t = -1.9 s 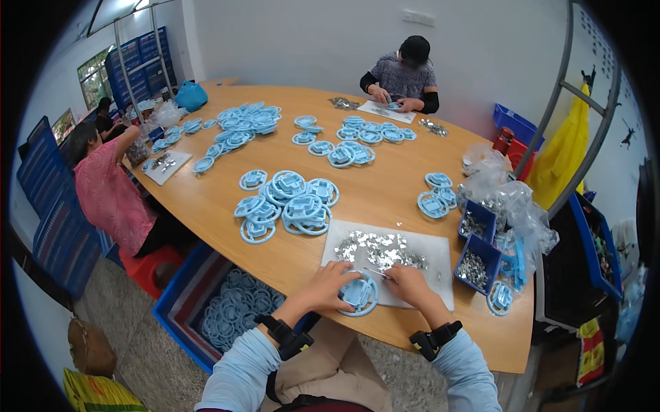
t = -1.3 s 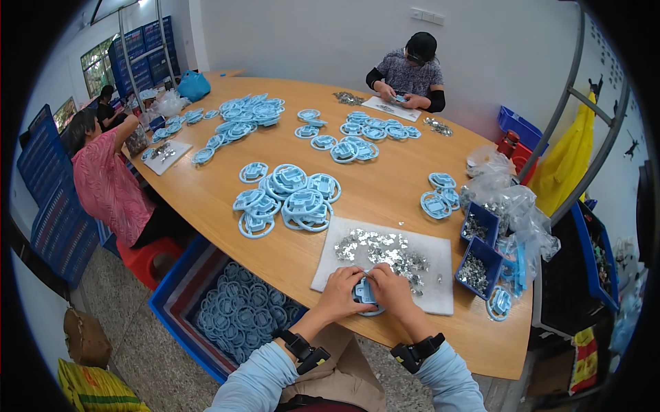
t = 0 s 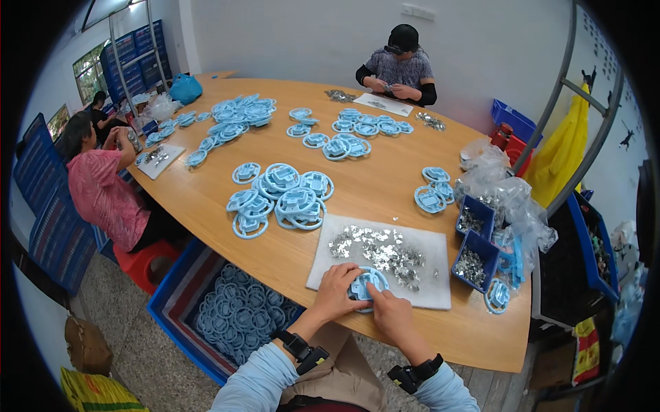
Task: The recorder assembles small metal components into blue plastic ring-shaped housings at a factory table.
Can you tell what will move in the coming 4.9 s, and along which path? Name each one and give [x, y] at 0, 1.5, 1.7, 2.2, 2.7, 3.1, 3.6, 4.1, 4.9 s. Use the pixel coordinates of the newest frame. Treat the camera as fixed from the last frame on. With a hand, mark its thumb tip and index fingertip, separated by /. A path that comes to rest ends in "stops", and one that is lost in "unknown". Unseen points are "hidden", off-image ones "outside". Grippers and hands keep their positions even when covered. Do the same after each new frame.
light blue plastic ring housing: [367, 288] [368, 289] [370, 285] [373, 303] [367, 313] [359, 292] stops
thin metal pick tool: hidden hidden hidden [396, 290] [389, 299] [425, 258] [419, 242] [423, 249] [373, 291]
left hand: [368, 301]/[363, 272] [364, 301]/[361, 273] [364, 298]/[361, 270] [370, 298]/[361, 283] [366, 299]/[362, 305] [363, 282]/[354, 277] [356, 285]/[350, 279] [361, 293]/[356, 287] [362, 304]/[359, 302]
right hand: [375, 304]/[371, 285] [373, 306]/[370, 285] [371, 303]/[366, 283] [391, 299]/[392, 286] [384, 308]/[385, 294] [428, 265]/[427, 267] [425, 257]/[426, 257] [430, 259]/[430, 257] [366, 301]/[367, 296]

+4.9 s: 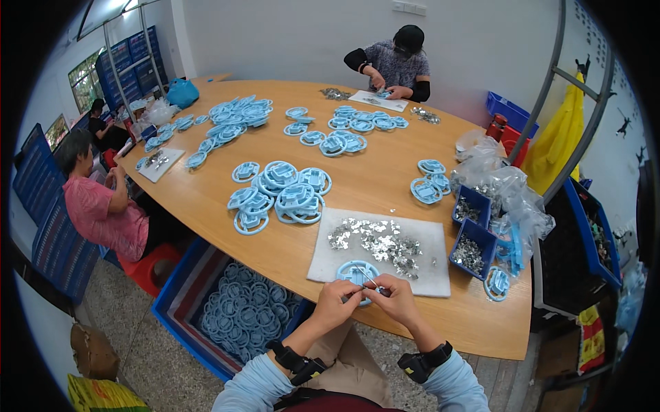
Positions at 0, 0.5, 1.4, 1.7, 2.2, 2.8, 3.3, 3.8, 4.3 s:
light blue plastic ring housing: [357, 280] [358, 284] [356, 284] [359, 282] [332, 297] [266, 315] hidden hidden hidden
thin metal pick tool: [372, 281] [359, 266] [352, 269] [371, 265] [346, 269] [301, 299] [383, 295] [381, 306] [381, 280]
left hand: [362, 294]/[359, 292] [363, 299]/[353, 265] [361, 298]/[355, 267] [363, 298]/[356, 266] [336, 289]/[338, 283] [262, 303]/[268, 302] [225, 291]/[225, 289] [259, 198]/[235, 189] [252, 198]/[236, 193]
right hand: [366, 291]/[366, 286] [363, 273]/[365, 270] [361, 278]/[357, 268] [371, 272]/[372, 260] [342, 290]/[343, 269] [299, 311]/[295, 294] [382, 300]/[380, 290] [382, 307]/[380, 300] [381, 290]/[381, 284]

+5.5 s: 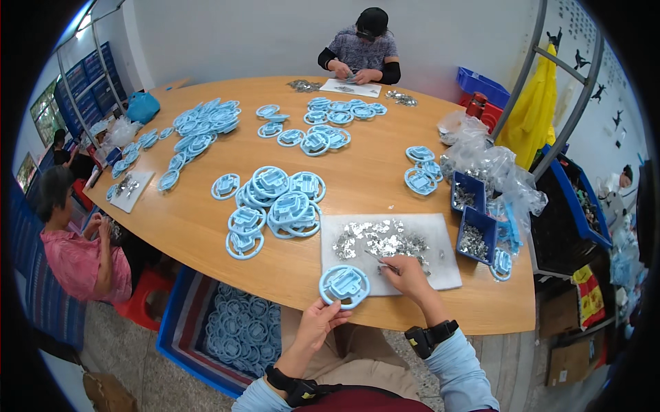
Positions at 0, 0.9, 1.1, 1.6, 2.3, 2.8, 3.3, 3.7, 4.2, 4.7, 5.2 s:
light blue plastic ring housing: [344, 286] [351, 292] [357, 295] [365, 298] [361, 295] [359, 295] [361, 294] [361, 295] [364, 291] stops
thin metal pick tool: [385, 264] [382, 266] [379, 266] [377, 268] [366, 264] [360, 276] [369, 275] [366, 270] [372, 278] [378, 285] [384, 294]
left hand: [337, 301]/[340, 298] [313, 297]/[339, 277] [322, 301]/[339, 274] [348, 297]/[345, 269] [364, 307]/[354, 268] [364, 308]/[357, 274] [364, 307]/[361, 280] [368, 305]/[362, 274] stops
right hand: [386, 267]/[385, 264] [377, 274]/[381, 271] [375, 274]/[378, 271] [372, 274]/[374, 268] [369, 279]/[368, 273] [370, 284]/[367, 276] [369, 284]/[369, 277] [368, 281]/[369, 275] [378, 304]/[371, 288] [374, 308]/[368, 288] [376, 303]/[374, 284]

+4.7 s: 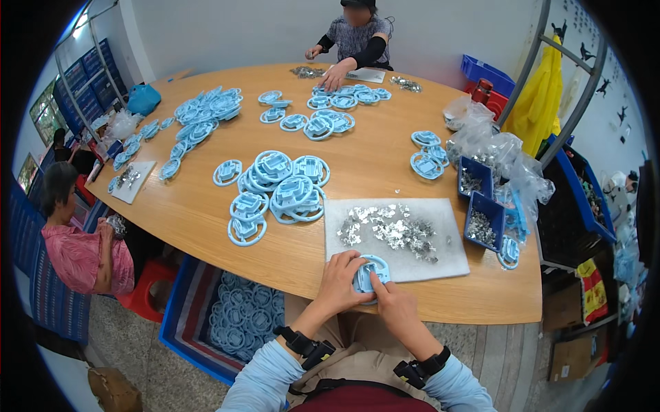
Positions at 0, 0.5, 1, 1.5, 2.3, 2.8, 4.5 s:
light blue plastic ring housing: [369, 277] [368, 276] [372, 298] [351, 275] [367, 283] [367, 275] [368, 274]
thin metal pick tool: [384, 272] [390, 281] [388, 265] [393, 244] [395, 248] [380, 246] hidden
left hand: [371, 290]/[365, 262] [371, 290]/[367, 260] [374, 294]/[370, 277] [346, 274]/[348, 270] [360, 292]/[372, 262] [368, 291]/[361, 256] [368, 289]/[361, 256]
right hand: [380, 295]/[373, 275] [382, 291]/[380, 271] [380, 288]/[380, 271] [383, 252]/[385, 243] [399, 253]/[396, 248] [391, 255]/[392, 252] [378, 290]/[372, 270]

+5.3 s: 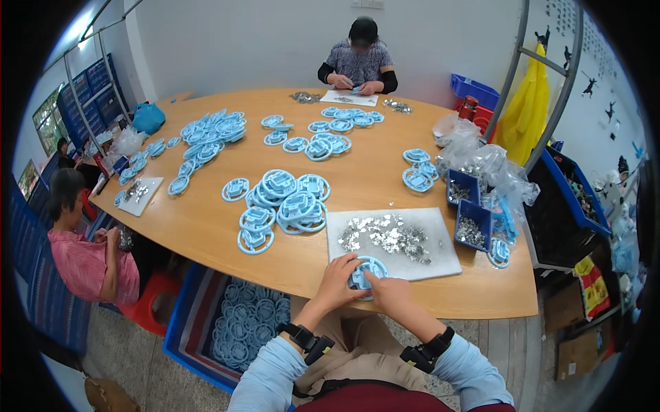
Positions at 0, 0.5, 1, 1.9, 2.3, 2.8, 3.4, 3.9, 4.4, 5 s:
light blue plastic ring housing: [366, 277] [370, 288] [369, 281] [372, 278] [369, 276] [366, 276] [355, 284] [293, 323] hidden hidden
thin metal pick tool: hidden [387, 268] [415, 253] [394, 251] [376, 254] [369, 265] [367, 255] [294, 300] [338, 279] [354, 241]
left hand: [366, 289]/[361, 262] [370, 280]/[368, 277] [371, 273]/[367, 275] [383, 260]/[381, 254] [368, 276]/[363, 259] [372, 287]/[360, 260] [364, 294]/[346, 267] [288, 311]/[292, 306] [252, 238]/[235, 227] [246, 217]/[242, 218]
right hand: [376, 287]/[371, 267] [386, 281]/[383, 270] [406, 258]/[406, 251] [391, 253]/[392, 253] [377, 269]/[377, 263] [371, 272]/[370, 265] [361, 276]/[362, 258] [296, 316]/[292, 296] [338, 289]/[337, 287] [362, 247]/[358, 244]

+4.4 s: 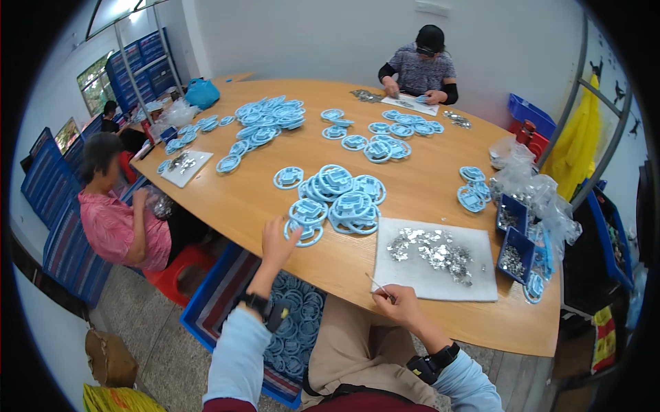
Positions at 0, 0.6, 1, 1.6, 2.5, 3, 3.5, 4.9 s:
light blue plastic ring housing: [307, 211] [304, 217] [372, 281] [394, 298] stops
thin metal pick tool: [378, 286] [400, 251] [415, 257] [429, 269] [389, 279] [390, 282] [405, 278] hidden
left hand: [299, 230]/[283, 216] [296, 208]/[291, 208] [362, 281]/[351, 273] [374, 307]/[365, 285] [396, 312]/[394, 285] stops
right hand: [377, 296]/[376, 294] [407, 259]/[404, 255] [413, 261]/[415, 258] [425, 277]/[429, 278] [399, 290]/[403, 291] [401, 289]/[405, 290] [407, 287]/[410, 285] [406, 311]/[405, 295]

